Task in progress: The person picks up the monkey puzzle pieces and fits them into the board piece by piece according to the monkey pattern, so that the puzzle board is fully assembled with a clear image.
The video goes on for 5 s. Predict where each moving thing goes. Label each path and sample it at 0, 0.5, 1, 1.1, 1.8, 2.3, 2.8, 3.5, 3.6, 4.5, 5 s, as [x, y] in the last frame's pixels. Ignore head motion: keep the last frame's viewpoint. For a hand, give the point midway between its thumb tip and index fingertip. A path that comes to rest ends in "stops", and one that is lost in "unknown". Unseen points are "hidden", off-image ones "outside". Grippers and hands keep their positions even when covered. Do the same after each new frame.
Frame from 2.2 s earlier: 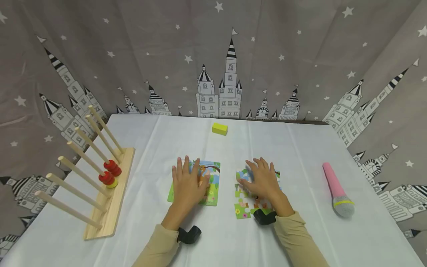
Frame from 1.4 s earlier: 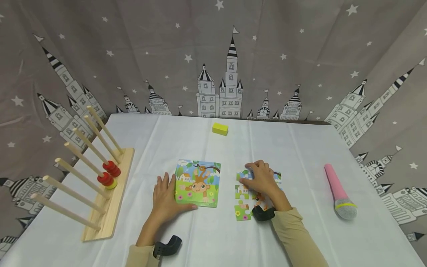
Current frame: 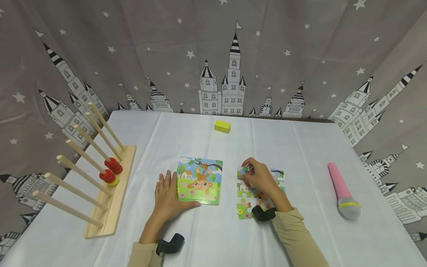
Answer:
puzzle corner piece with sky and green leaves: [244, 171] [237, 169] [212, 166] [206, 166] [189, 162] stops
right hand: [233, 171] [227, 168] [203, 166] [198, 166] [180, 161] [180, 161] [179, 162] [176, 170] [176, 173] unknown

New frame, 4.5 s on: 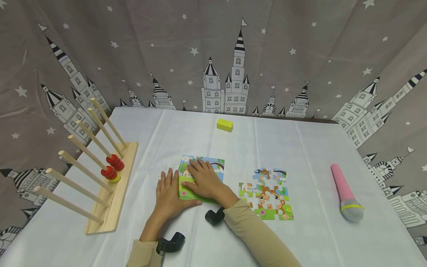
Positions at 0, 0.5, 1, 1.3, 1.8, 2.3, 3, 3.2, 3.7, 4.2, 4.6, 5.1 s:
blue puzzle piece with branch and monkey tail: [262, 175] [262, 175] [262, 175] [262, 175] [262, 175] [262, 174] [262, 173] [262, 172] [258, 175] [257, 173] [239, 167] [205, 160]

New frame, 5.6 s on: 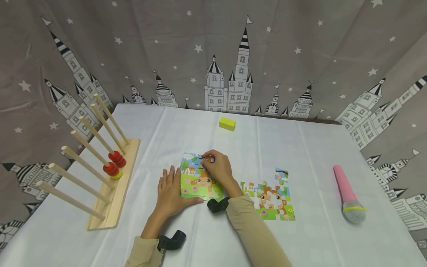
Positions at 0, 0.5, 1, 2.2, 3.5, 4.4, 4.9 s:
right hand: [195, 158] [195, 160] [194, 162] [187, 173] [237, 155] [274, 163] [271, 173]

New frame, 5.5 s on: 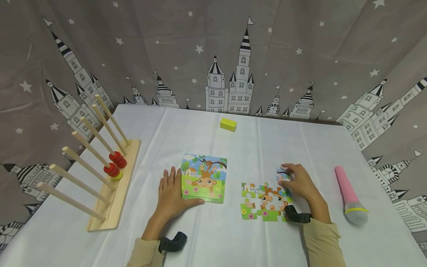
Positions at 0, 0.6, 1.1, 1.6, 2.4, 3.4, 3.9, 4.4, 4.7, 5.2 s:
blue puzzle corner piece with dark branch: [284, 175] [283, 175] [283, 176] [282, 175] [246, 165] [219, 163] stops
right hand: [272, 173] [272, 174] [271, 173] [270, 171] [235, 160] [206, 162] stops

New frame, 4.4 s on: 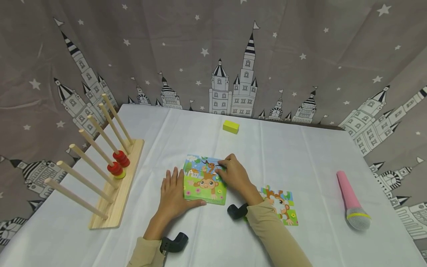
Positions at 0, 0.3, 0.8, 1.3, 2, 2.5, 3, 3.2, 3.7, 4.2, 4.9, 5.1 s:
right hand: [209, 166] [209, 166] [210, 164] [207, 181] unknown

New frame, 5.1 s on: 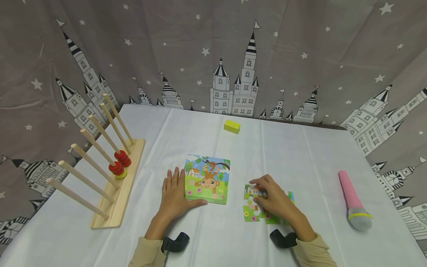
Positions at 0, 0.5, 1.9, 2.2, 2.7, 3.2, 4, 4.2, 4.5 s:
green puzzle piece with little house: [253, 191] [253, 189] [210, 171] [201, 172] [195, 172] [194, 173] [193, 175] stops
right hand: [243, 190] [244, 186] [200, 168] [195, 165] [188, 167] [187, 170] [183, 183] [182, 186] [182, 186]

